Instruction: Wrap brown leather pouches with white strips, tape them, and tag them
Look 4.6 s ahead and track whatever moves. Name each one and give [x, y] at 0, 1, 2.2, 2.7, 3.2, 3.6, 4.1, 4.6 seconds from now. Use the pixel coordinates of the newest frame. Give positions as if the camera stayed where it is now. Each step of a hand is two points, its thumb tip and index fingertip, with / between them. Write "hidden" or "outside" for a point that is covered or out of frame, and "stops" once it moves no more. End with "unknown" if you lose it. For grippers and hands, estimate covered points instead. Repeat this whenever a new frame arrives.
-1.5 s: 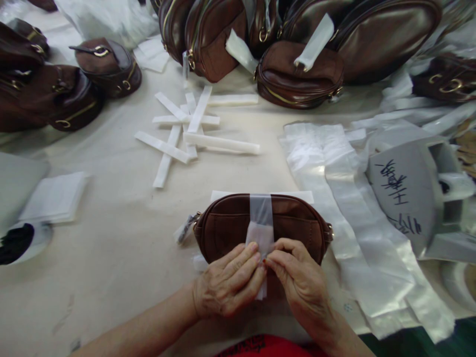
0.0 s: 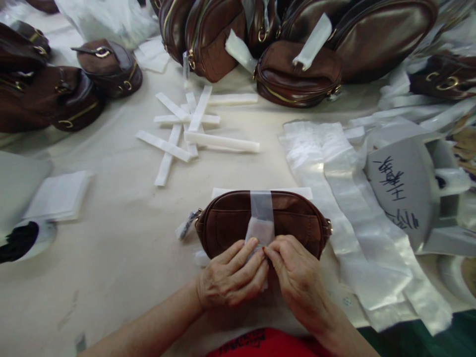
brown leather pouch: [263, 227] [262, 226] [248, 230] [251, 232] [254, 233] [256, 234] [248, 234] [251, 235]
white wrapping strip: [261, 225] [261, 224] [261, 228] [260, 229] [260, 230] [259, 231] [256, 233] [255, 231]
left hand: [259, 281]/[267, 266] [256, 277]/[265, 265] [245, 270]/[268, 262] unknown
right hand: [272, 248]/[270, 260] [274, 244]/[278, 246] outside outside outside outside outside [385, 335]/[382, 329]

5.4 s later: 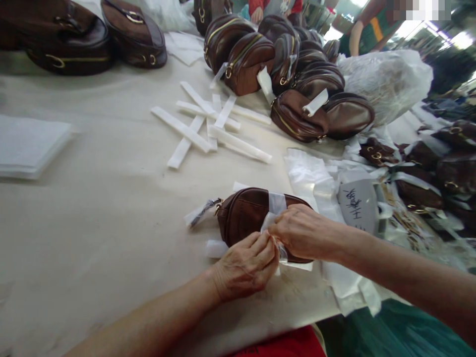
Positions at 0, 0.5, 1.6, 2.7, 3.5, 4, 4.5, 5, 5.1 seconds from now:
brown leather pouch: [264, 224] [266, 224] [274, 227] [274, 227] [281, 230] [270, 226] [272, 226] [275, 222] [275, 223]
white wrapping strip: [274, 213] [274, 213] [293, 229] [328, 240] [308, 239] [278, 220] [275, 224] [283, 224] [284, 225]
right hand: [281, 234]/[281, 242] [279, 225]/[279, 231] [301, 272]/[282, 263] [445, 259]/[432, 261] [397, 306]/[392, 306] [280, 239]/[283, 245] [274, 230]/[270, 215] [292, 257]/[274, 252] [292, 257]/[274, 252]

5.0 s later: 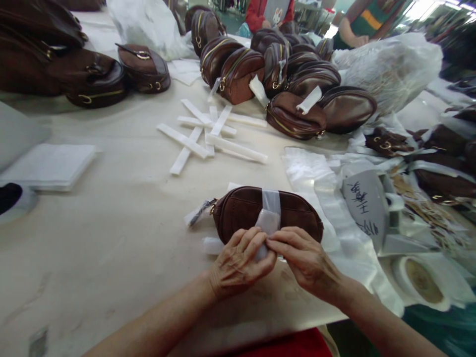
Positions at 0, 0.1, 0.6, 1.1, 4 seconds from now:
white wrapping strip: [269, 216] [269, 217] [269, 220] [270, 222] [267, 233]
left hand: [262, 255]/[274, 251] [261, 255]/[275, 252] [259, 259]/[281, 265] [265, 270]/[275, 252] unknown
right hand: [285, 251]/[265, 246] [285, 252]/[266, 246] [297, 268]/[277, 264] [270, 247]/[278, 239] outside

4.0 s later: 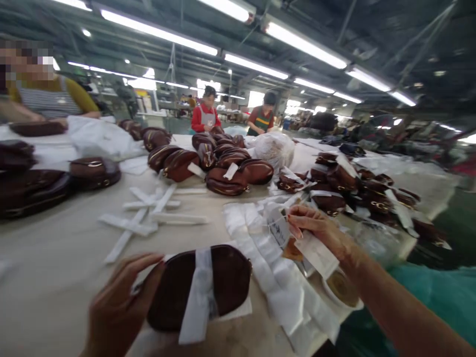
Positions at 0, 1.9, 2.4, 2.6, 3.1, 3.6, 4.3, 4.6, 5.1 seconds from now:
brown leather pouch: hidden [194, 274] [172, 288] [162, 295] [157, 297] [154, 300] [155, 300] [152, 302] [149, 308]
brown hang tag in white sleeve: [311, 252] hidden hidden [180, 267] [164, 270] [168, 279] [174, 281] [175, 282] [179, 280]
right hand: [292, 218]/[293, 221] [159, 265]/[166, 261] [148, 258]/[159, 267] [142, 257]/[159, 265] [127, 264]/[150, 271] [132, 271]/[154, 278] [141, 280]/[155, 284] [142, 282]/[153, 287] [138, 289]/[140, 290]

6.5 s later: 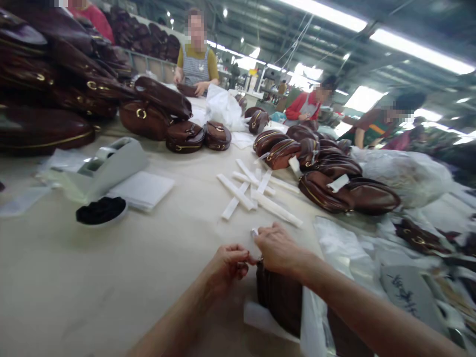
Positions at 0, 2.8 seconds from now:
brown leather pouch: [305, 305] [334, 301]
left hand: [253, 254]/[245, 257] [261, 264]/[254, 264]
right hand: [261, 255]/[258, 249] [263, 267]/[254, 263]

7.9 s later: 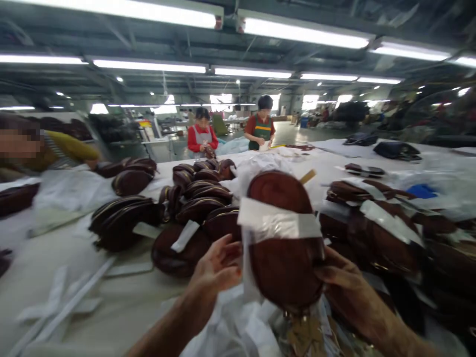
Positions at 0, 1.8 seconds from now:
brown leather pouch: [284, 238] [287, 252]
white wrapping strip: [281, 222] [288, 240]
right hand: [320, 273]/[308, 248] [322, 224]/[321, 225]

